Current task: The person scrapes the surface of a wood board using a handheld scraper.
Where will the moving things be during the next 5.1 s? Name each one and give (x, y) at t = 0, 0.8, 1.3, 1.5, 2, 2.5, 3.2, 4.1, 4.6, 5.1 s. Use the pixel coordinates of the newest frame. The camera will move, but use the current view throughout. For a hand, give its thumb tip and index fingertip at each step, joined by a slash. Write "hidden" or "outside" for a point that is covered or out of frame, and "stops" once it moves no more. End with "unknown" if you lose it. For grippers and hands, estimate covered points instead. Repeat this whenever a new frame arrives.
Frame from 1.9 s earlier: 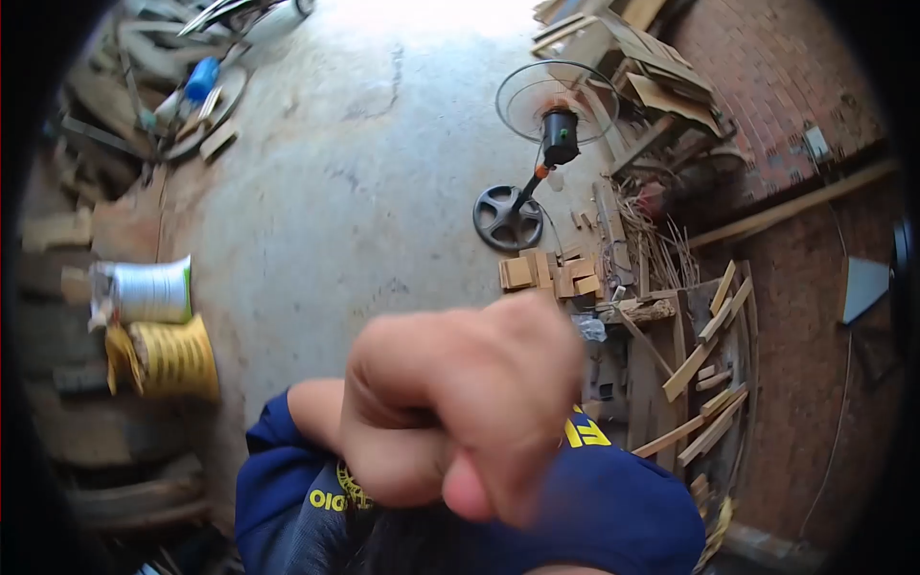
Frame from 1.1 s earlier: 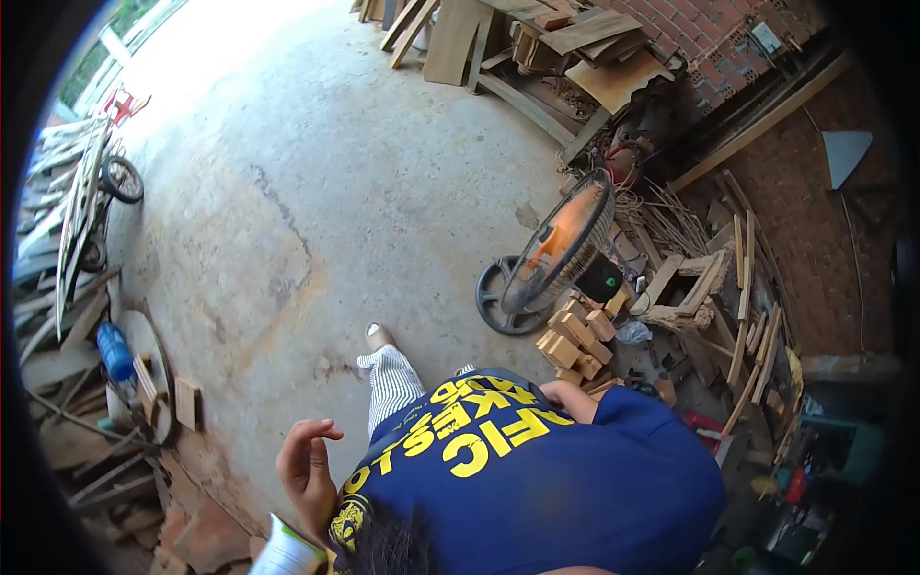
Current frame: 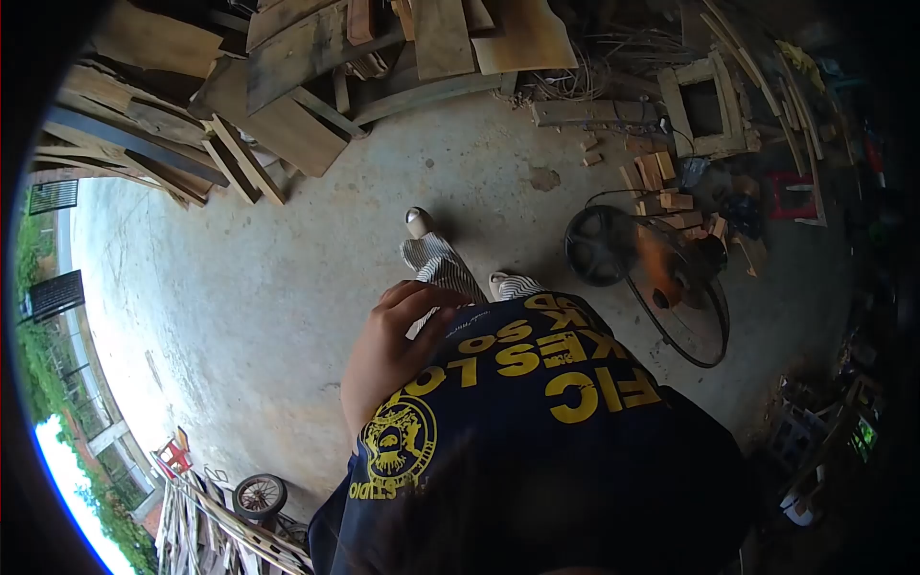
long pale wooden board: (440, 22) (440, 22) outside outside outside outside outside outside stops
left hand: (451, 310)/(460, 300) (396, 33)/(387, 28) outside outside outside (362, 5)/outside outside (417, 16)/(440, 8) (445, 1)/outside (451, 5)/outside
right hand: (618, 376)/(617, 373) (529, 135)/(535, 140) outside outside outside outside (440, 60)/(460, 48) (430, 37)/(445, 14) (444, 25)/(453, 1) (445, 24)/(457, 7)

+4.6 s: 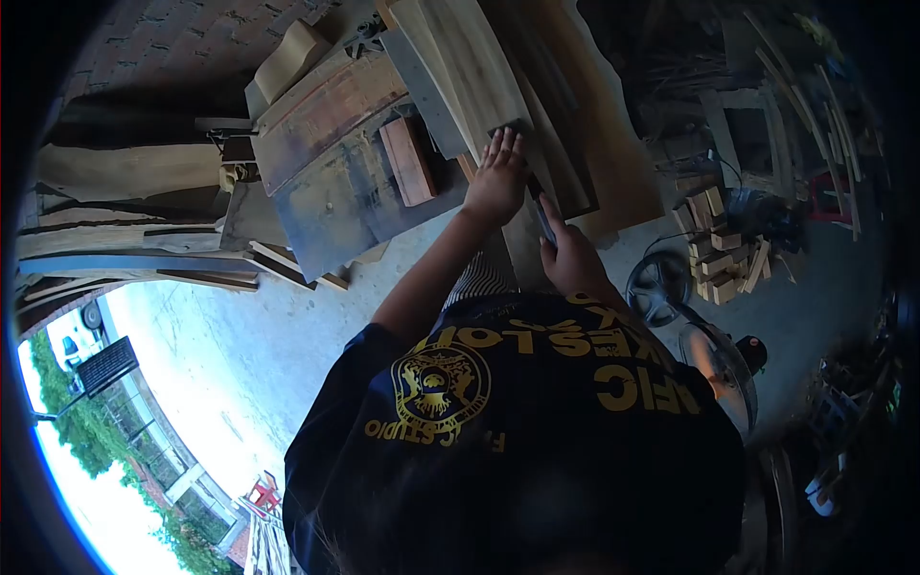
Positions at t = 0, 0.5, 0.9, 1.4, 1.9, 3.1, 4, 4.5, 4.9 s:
dark-handled metal scraper: (532, 185) (538, 202) (506, 139) (530, 209) (488, 133) (515, 221) (554, 248) (561, 261) (550, 235)
long pale wooden board: (486, 93) (486, 93) (486, 93) (486, 93) (486, 93) (486, 93) (486, 93) (503, 135) (503, 135)
left hand: (526, 170)/(517, 136) (538, 183)/(521, 147) (504, 112)/(492, 81) (536, 200)/(516, 161) (497, 130)/(481, 92) (524, 220)/(507, 171) (554, 255)/(547, 205) (526, 230)/(486, 162) (524, 238)/(486, 162)
right hand: (544, 243)/(547, 195) (550, 256)/(557, 214) (510, 179)/(517, 139) (544, 260)/(548, 219) (497, 181)/(504, 144) (523, 266)/(532, 230) (557, 295)/(568, 260) (570, 325)/(580, 295) (560, 290)/(565, 258)

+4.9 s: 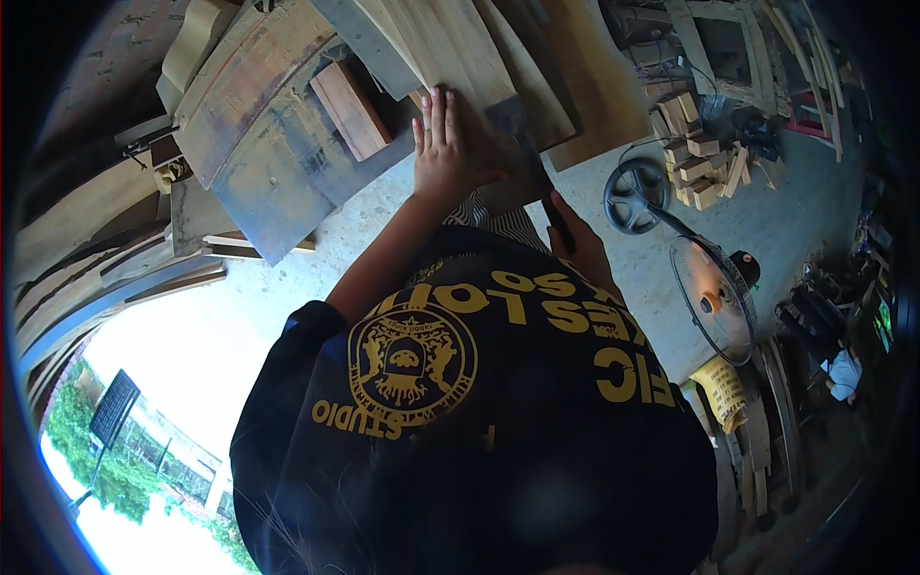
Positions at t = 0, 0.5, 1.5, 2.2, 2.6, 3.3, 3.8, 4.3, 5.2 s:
dark-handled metal scraper: (538, 172) (533, 174) (541, 183) (543, 179) (535, 162) (523, 150) (530, 160) (528, 162) (485, 76)
long pale wooden board: (460, 60) (454, 60) (452, 51) (438, 26) (431, 14) (436, 27) stops
right hand: (554, 231)/(556, 195) (544, 227)/(550, 188) (555, 246)/(562, 202) (555, 238)/(559, 194) (553, 225)/(553, 180) (544, 216)/(548, 171) (549, 223)/(552, 179) (547, 226)/(549, 183) (505, 137)/(506, 94)

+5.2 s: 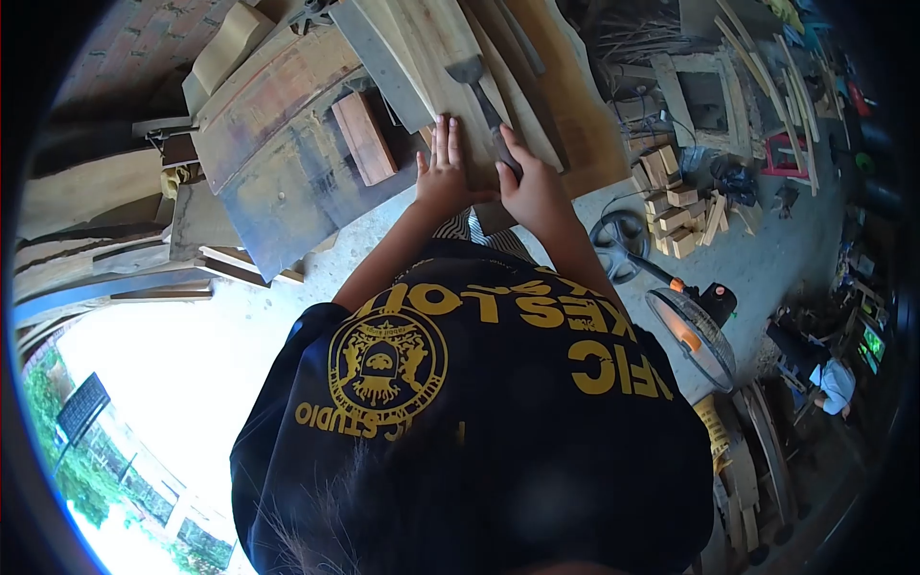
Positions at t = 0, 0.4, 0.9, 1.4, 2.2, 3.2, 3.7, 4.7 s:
dark-handled metal scraper: (489, 114) (492, 127) (501, 138) (433, 19) (422, 51) (415, 18) (456, 81) (416, 26)
long pale wooden board: (448, 72) (448, 63) (448, 61) (447, 60) (449, 54) (442, 39) (444, 39) (426, 17)
right hand: (502, 167)/(505, 131) (501, 172)/(502, 132) (519, 193)/(519, 152) (452, 55)/(452, 25) (443, 95)/(443, 63) (433, 55)/(434, 21) (472, 129)/(474, 89) (424, 61)/(428, 33)

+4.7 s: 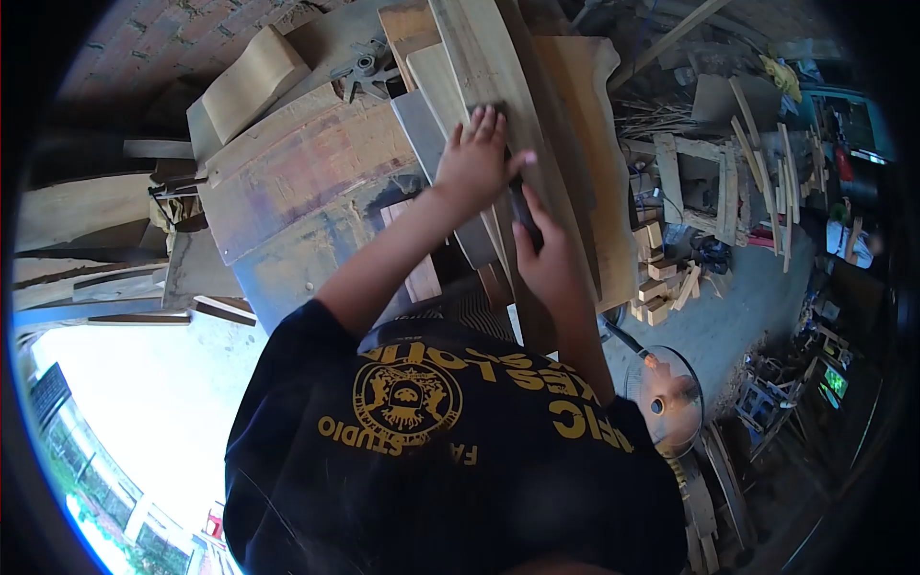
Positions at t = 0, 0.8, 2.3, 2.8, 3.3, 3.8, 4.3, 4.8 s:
dark-handled metal scraper: (513, 175) (511, 159) (504, 123) (493, 102) (491, 97) (468, 29) (499, 86) (559, 245)
long pale wooden board: (506, 144) (506, 144) (500, 129) (501, 128) (504, 124) (502, 129) (499, 126) (508, 141)
right hand: (519, 225)/(524, 187) (519, 213)/(529, 172) (517, 177)/(515, 142) (509, 157)/(506, 121) (501, 149)/(499, 111) (481, 68)/(480, 39) (506, 134)/(510, 101) (562, 302)/(569, 267)

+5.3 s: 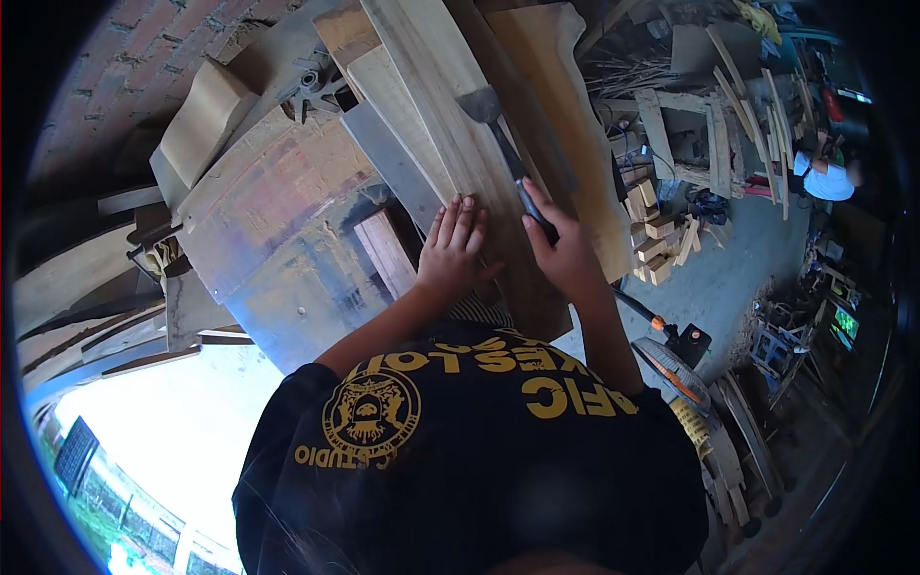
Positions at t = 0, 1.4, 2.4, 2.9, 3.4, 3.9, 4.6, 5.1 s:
dark-handled metal scraper: (509, 157) (467, 76) (427, 9) (554, 165) (576, 253) (592, 270) (582, 245) (573, 279)
long pale wooden board: (467, 132) (464, 127) (475, 131) (477, 125) (473, 138) (473, 138) (479, 162) (404, 205)
left hand: (500, 264)/(483, 210) (500, 264)/(484, 213) (494, 263)/(479, 208) (502, 261)/(526, 222) (498, 74)/(507, 42) outside (514, 322)/(482, 302) (482, 372)/(463, 333)
right hand: (531, 219)/(528, 181) (484, 128)/(482, 92) (437, 52)/(439, 25) (545, 225)/(563, 187) (555, 300)/(578, 272) (568, 312)/(591, 291) (562, 297)/(573, 280) (558, 325)/(561, 289)

